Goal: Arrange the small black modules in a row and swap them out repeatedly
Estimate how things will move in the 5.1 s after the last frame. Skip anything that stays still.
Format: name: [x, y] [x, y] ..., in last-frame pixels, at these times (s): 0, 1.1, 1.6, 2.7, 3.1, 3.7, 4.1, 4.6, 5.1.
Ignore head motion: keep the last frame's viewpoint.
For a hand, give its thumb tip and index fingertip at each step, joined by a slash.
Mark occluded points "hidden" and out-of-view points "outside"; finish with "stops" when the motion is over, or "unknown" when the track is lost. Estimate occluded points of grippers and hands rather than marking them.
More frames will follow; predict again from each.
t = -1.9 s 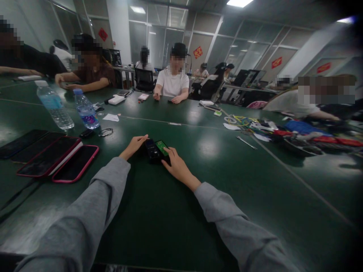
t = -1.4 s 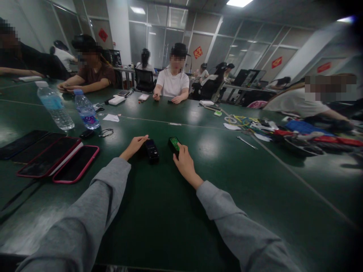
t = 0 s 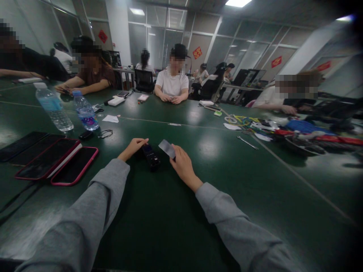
black module casing: [167, 149] [149, 140] [148, 142] [150, 142] [176, 129] [197, 136] [199, 138] stops
green circuit board with small screen: hidden hidden hidden hidden [150, 140] [149, 140] [147, 139] [156, 136] [186, 136]
left hand: [149, 139]/[148, 146] [143, 132]/[154, 140] [145, 137]/[150, 138] [143, 133]/[149, 139] stops
right hand: [172, 157]/[171, 145] [155, 148]/[149, 139] [149, 151]/[149, 137] [151, 150]/[152, 138] [175, 136]/[181, 126] [193, 135]/[199, 128] [144, 150]/[143, 138] [159, 144]/[155, 134] [181, 139]/[187, 130]

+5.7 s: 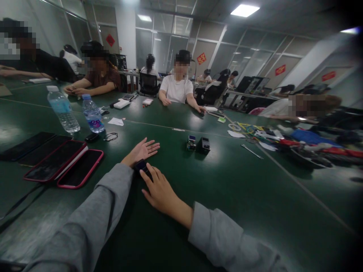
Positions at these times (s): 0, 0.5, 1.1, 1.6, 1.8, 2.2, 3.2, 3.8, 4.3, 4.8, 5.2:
black module casing: [144, 170] [165, 153] [165, 153] [167, 154] [168, 154] [167, 153] [170, 152] [160, 150] [161, 143] [172, 141] [172, 140]
left hand: [148, 139]/[155, 141] [151, 140]/[157, 141] [155, 144]/[159, 142] [153, 142]/[158, 140] [157, 146]/[161, 140] [161, 154]/[161, 141] [163, 152]/[160, 141] [157, 152]/[159, 146] [152, 148]/[154, 144] stops
right hand: [143, 190]/[141, 170] [168, 164]/[166, 152] [168, 164]/[166, 152] [167, 163]/[171, 149] [169, 163]/[172, 149] [169, 163]/[173, 148] [170, 159]/[175, 148] [161, 158]/[164, 144] [161, 149]/[167, 136] [171, 145]/[176, 138] [170, 147]/[174, 138]

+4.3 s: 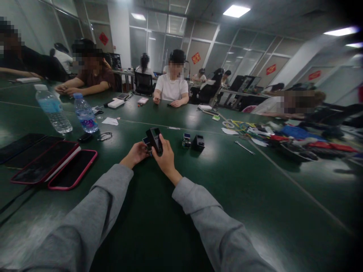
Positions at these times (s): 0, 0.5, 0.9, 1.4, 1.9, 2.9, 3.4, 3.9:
black module casing: [155, 141] [167, 139] stops
green circuit board with small screen: [147, 144] [151, 145] [151, 146] [144, 141] [147, 141] [148, 136] stops
left hand: [146, 146]/[149, 143] [148, 146]/[153, 142] [149, 146]/[154, 142] [145, 143]/[148, 139] [148, 141]/[146, 137] [146, 143]/[146, 135] [150, 145]/[151, 136] [144, 142]/[146, 135]
right hand: [155, 147]/[161, 134] [166, 143]/[170, 136] [165, 145]/[168, 136] [152, 145]/[156, 135] [150, 147]/[150, 140] [152, 148]/[151, 140] [198, 152]/[199, 142] [199, 150]/[200, 144]

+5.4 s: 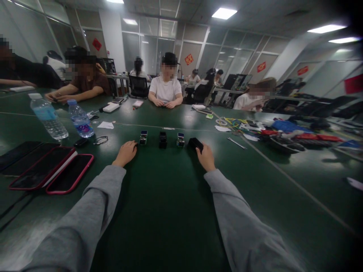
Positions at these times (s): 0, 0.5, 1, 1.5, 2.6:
black module casing: [196, 145] [280, 194] [308, 207] stops
right hand: [198, 148]/[202, 143] [272, 199]/[271, 189] unknown

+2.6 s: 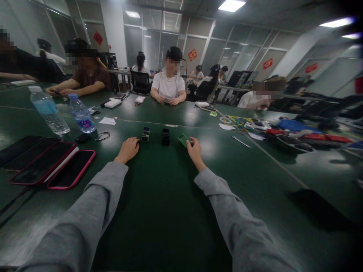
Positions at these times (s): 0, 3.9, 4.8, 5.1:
black module casing: [318, 209] [290, 195] [135, 171] [135, 171]
green circuit board with small screen: [184, 141] [292, 190] [134, 170] [134, 170]
right hand: [188, 140]/[189, 138] [284, 192]/[291, 184] [166, 151]/[164, 142] [168, 149]/[170, 139]

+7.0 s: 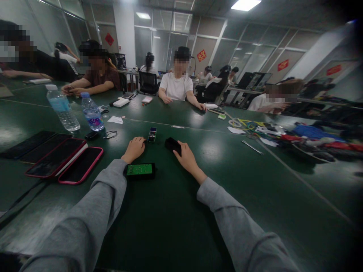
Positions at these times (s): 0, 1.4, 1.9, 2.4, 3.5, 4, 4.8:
black module casing: [173, 146] hidden [329, 215] stops
green circuit board with small screen: [153, 134] [153, 134] [156, 134] [155, 135] [156, 139] [159, 141] [163, 139]
left hand: [144, 144]/[146, 141] [144, 143]/[146, 138] [146, 146]/[155, 139] [146, 145]/[150, 143] stops

